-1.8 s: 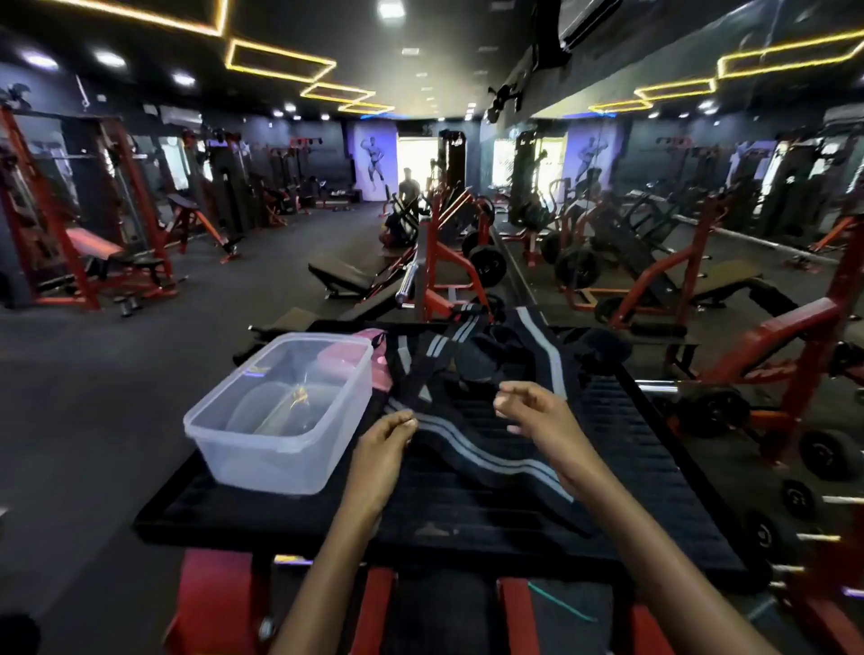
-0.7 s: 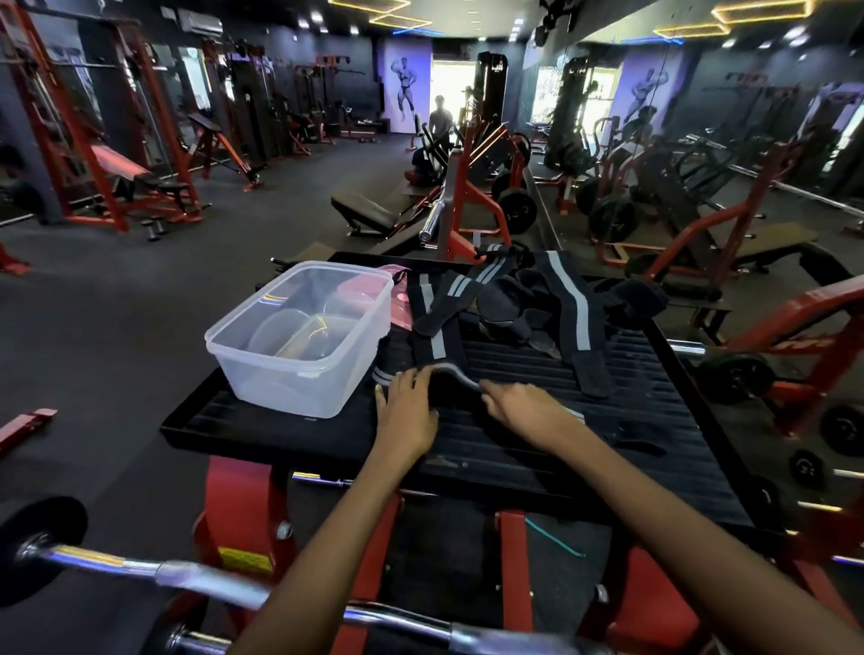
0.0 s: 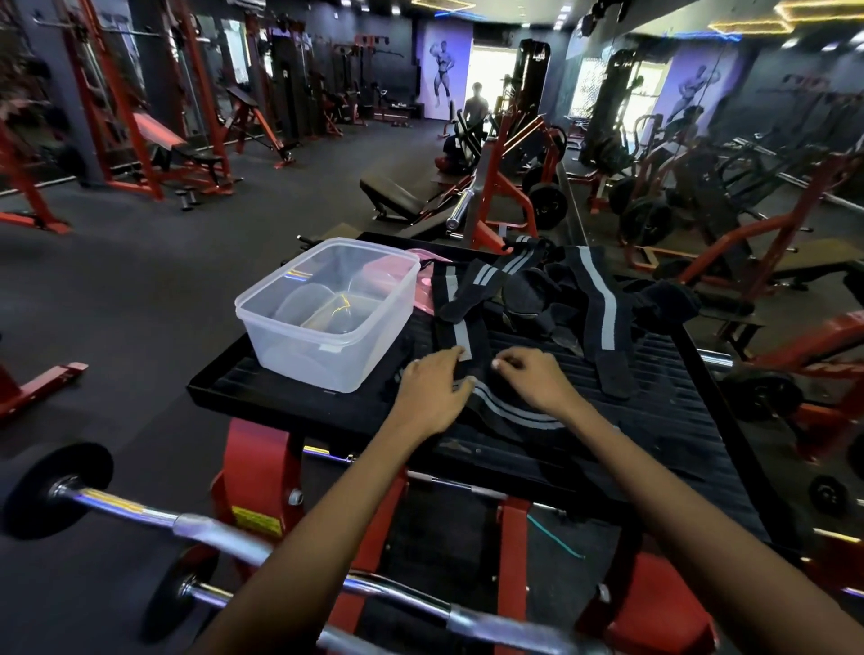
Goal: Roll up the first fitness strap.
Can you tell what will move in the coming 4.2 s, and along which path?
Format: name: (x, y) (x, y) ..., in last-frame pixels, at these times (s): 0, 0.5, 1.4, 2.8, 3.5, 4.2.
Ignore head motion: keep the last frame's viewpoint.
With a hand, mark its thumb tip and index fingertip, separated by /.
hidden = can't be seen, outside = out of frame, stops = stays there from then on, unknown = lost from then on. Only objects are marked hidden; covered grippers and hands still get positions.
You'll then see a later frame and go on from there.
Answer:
black strap with two gray stripes: (502, 411) (489, 397) (528, 427) (540, 429) (515, 429) (490, 410)
black strap with one gray stripe: (606, 305) (606, 305) (606, 305) (580, 335) (568, 406) (634, 405)
black strap with one gray stripe: (460, 332) (469, 299) (470, 318) stops
left hand: (471, 380)/(463, 350) (479, 405)/(467, 392) (507, 406)/(499, 379) (539, 300)/(526, 300) (430, 397)/(413, 371) (455, 391)/(430, 363)
right hand: (491, 359)/(492, 367) (472, 320)/(472, 318) (560, 344)/(575, 339) (617, 372)/(593, 351) (558, 433)/(544, 415) (504, 443)/(500, 401)

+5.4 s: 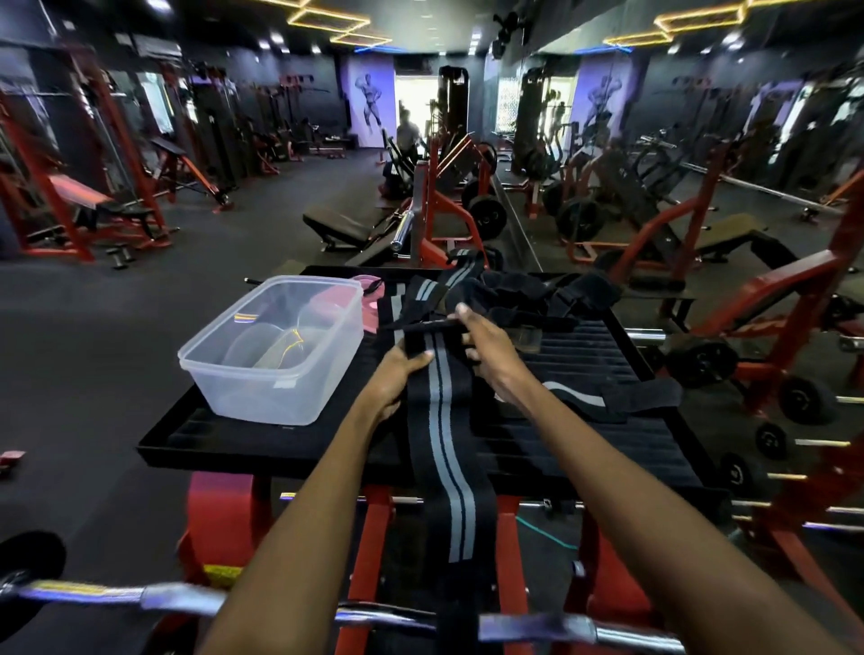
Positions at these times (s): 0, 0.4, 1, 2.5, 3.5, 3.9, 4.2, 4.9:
black strap with two gray stripes: (443, 432) (456, 425) (448, 429) (444, 419) (468, 458) (469, 444) (474, 440) (472, 430)
left hand: (435, 353)/(437, 335) (440, 349)/(432, 335) (437, 354)/(432, 337) (425, 355)/(433, 351) (459, 387)/(452, 378) (443, 395)/(440, 377) (451, 397)/(442, 371) (443, 392)/(446, 375)
right hand: (455, 311)/(445, 320) (454, 337)/(452, 329) (453, 348)/(451, 339) (452, 356)/(453, 342) (475, 389)/(468, 378) (476, 385)/(471, 369) stops

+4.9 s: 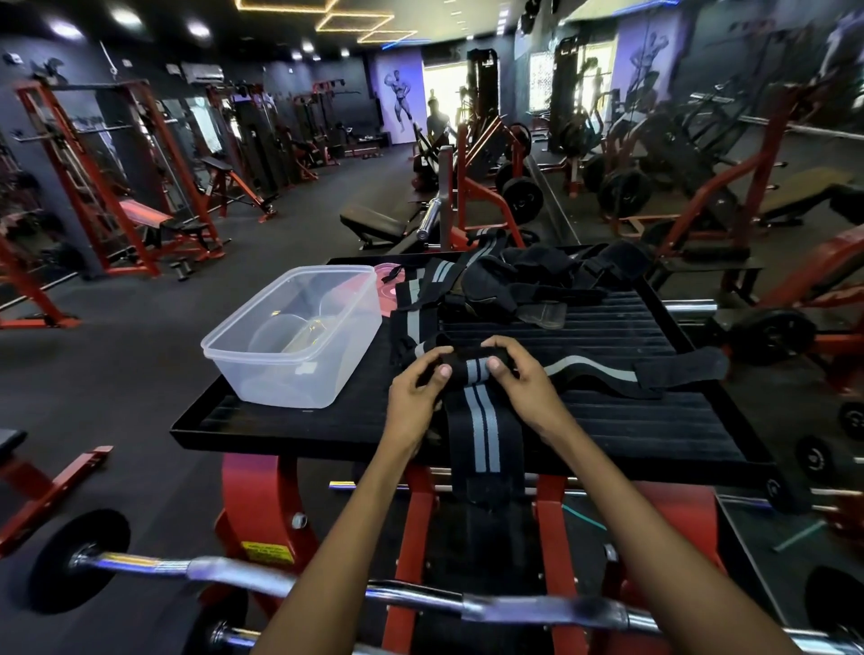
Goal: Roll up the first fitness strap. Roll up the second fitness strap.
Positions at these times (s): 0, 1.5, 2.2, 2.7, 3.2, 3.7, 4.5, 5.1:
black strap with two gray stripes: (479, 405) (465, 395) (466, 385) (466, 374) (470, 367) (459, 372) (377, 377) (342, 385)
left hand: (450, 368)/(453, 351) (440, 360)/(439, 346) (430, 354)/(441, 343) (441, 364)/(447, 351) (455, 381)/(456, 351) (453, 387)/(449, 348) (360, 396)/(358, 370) (334, 403)/(302, 375)
right hand: (487, 355)/(480, 346) (479, 357)/(472, 341) (478, 362)/(473, 343) (504, 387)/(467, 358) (486, 361)/(484, 357) (481, 355)/(458, 353) (371, 400)/(383, 353) (366, 413)/(366, 376)

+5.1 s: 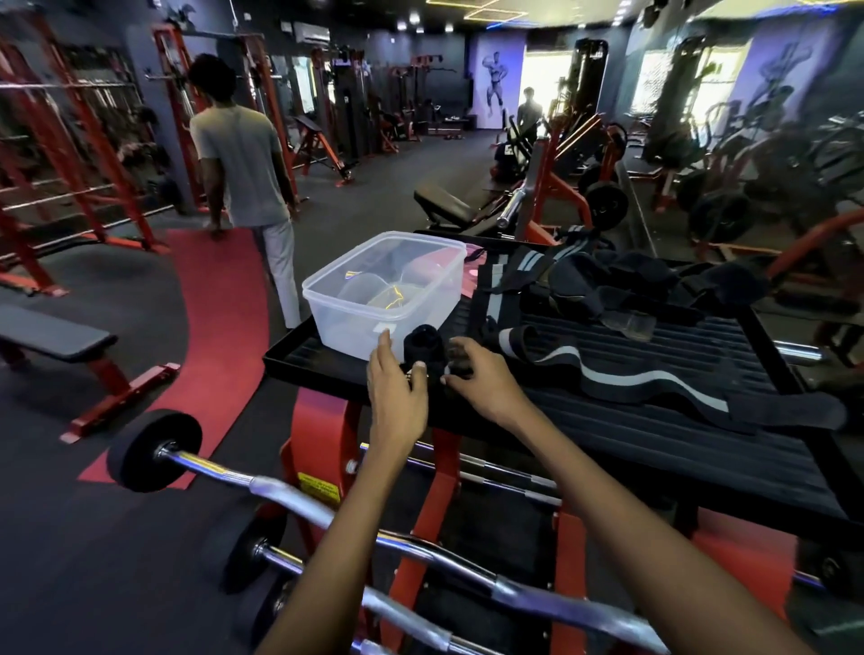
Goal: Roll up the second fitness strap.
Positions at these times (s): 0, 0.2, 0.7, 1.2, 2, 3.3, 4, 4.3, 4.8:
black strap with one gray stripe: (628, 382) (633, 382) (649, 383) (566, 369) (591, 387) (575, 397) (566, 390) (563, 390) (567, 383)
left hand: (415, 365)/(389, 333) (467, 344)/(454, 311) (540, 336)/(512, 337) (504, 337)/(525, 338) (509, 344)/(511, 330) (541, 337)/(546, 323) (547, 333)/(545, 320) (547, 321)/(542, 313) (549, 330)/(552, 321)
right hand: (442, 381)/(446, 347) (502, 348)/(511, 314) (579, 371)/(569, 340) (567, 372)/(578, 346) (595, 356)/(624, 369) (570, 328)/(567, 321) (572, 322)/(564, 317) (573, 328)/(566, 318) (574, 326)/(572, 316)

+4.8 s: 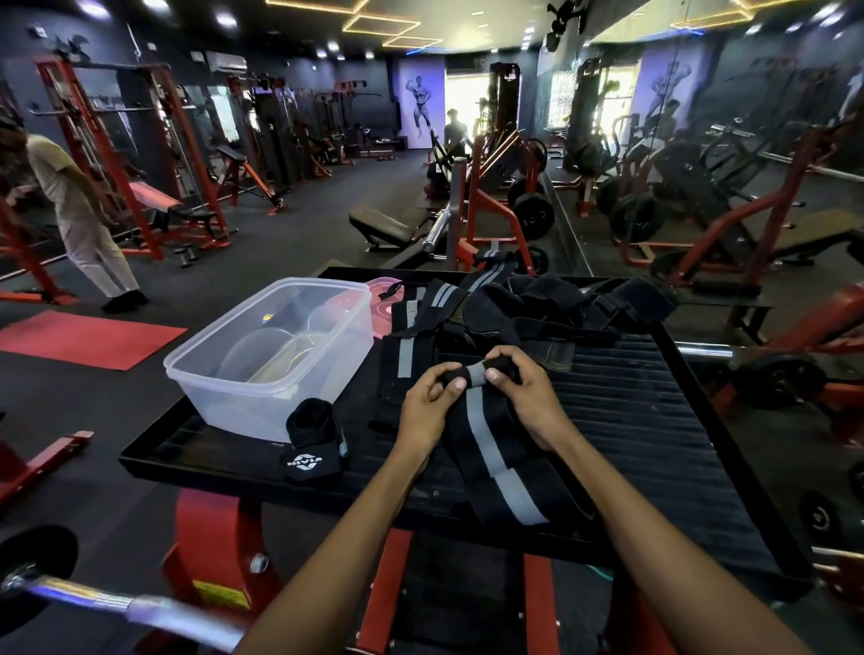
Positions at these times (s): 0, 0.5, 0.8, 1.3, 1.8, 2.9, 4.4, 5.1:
black strap with one gray stripe: (486, 436) (479, 434) (484, 432) (476, 431) (476, 427) (492, 409) (484, 410) (484, 397)

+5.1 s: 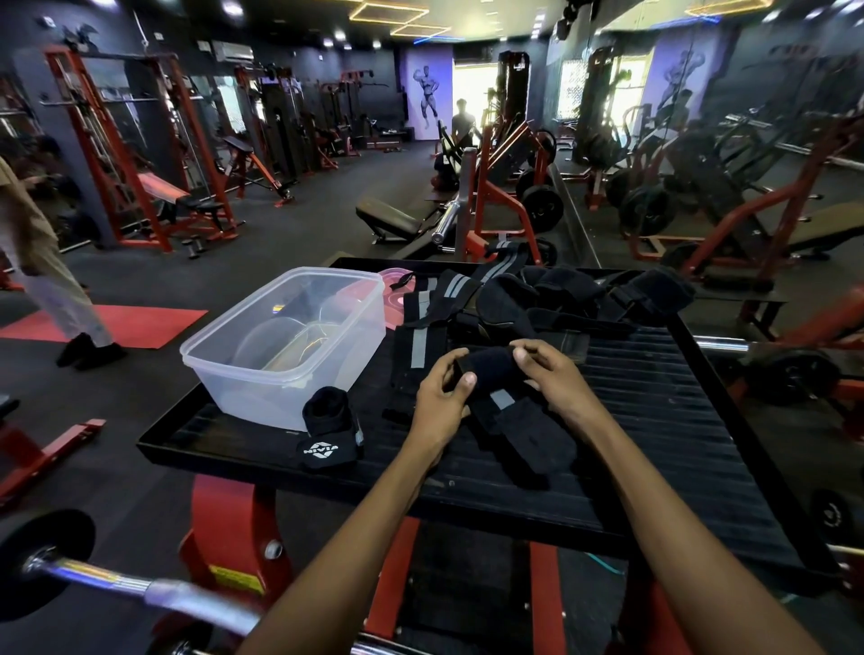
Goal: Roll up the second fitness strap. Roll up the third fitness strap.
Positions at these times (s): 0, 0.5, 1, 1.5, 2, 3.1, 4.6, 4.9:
black strap with two gray stripes: (329, 427) (329, 427) (329, 427) (329, 427) (329, 427) (290, 426) stops
black strap with one gray stripe: (499, 388) (472, 356) (501, 365) (503, 397) (494, 369) (346, 421) stops
black strap with one gray stripe: (419, 346) (419, 346) (419, 346) (419, 346) (419, 346) (419, 346) (441, 345) (479, 392)
left hand: (472, 370)/(472, 352) (453, 361)/(454, 342) (480, 379)/(490, 351) (492, 386)/(503, 373) (455, 378)/(473, 369) (305, 457)/(277, 400) (414, 382)/(390, 372) (462, 386)/(415, 363)
right hand: (512, 354)/(505, 346) (504, 363)/(495, 354) (518, 344)/(516, 344) (520, 366)/(508, 371) (485, 377)/(496, 354) (347, 454)/(349, 403) (460, 352)/(447, 344) (526, 424)/(511, 411)

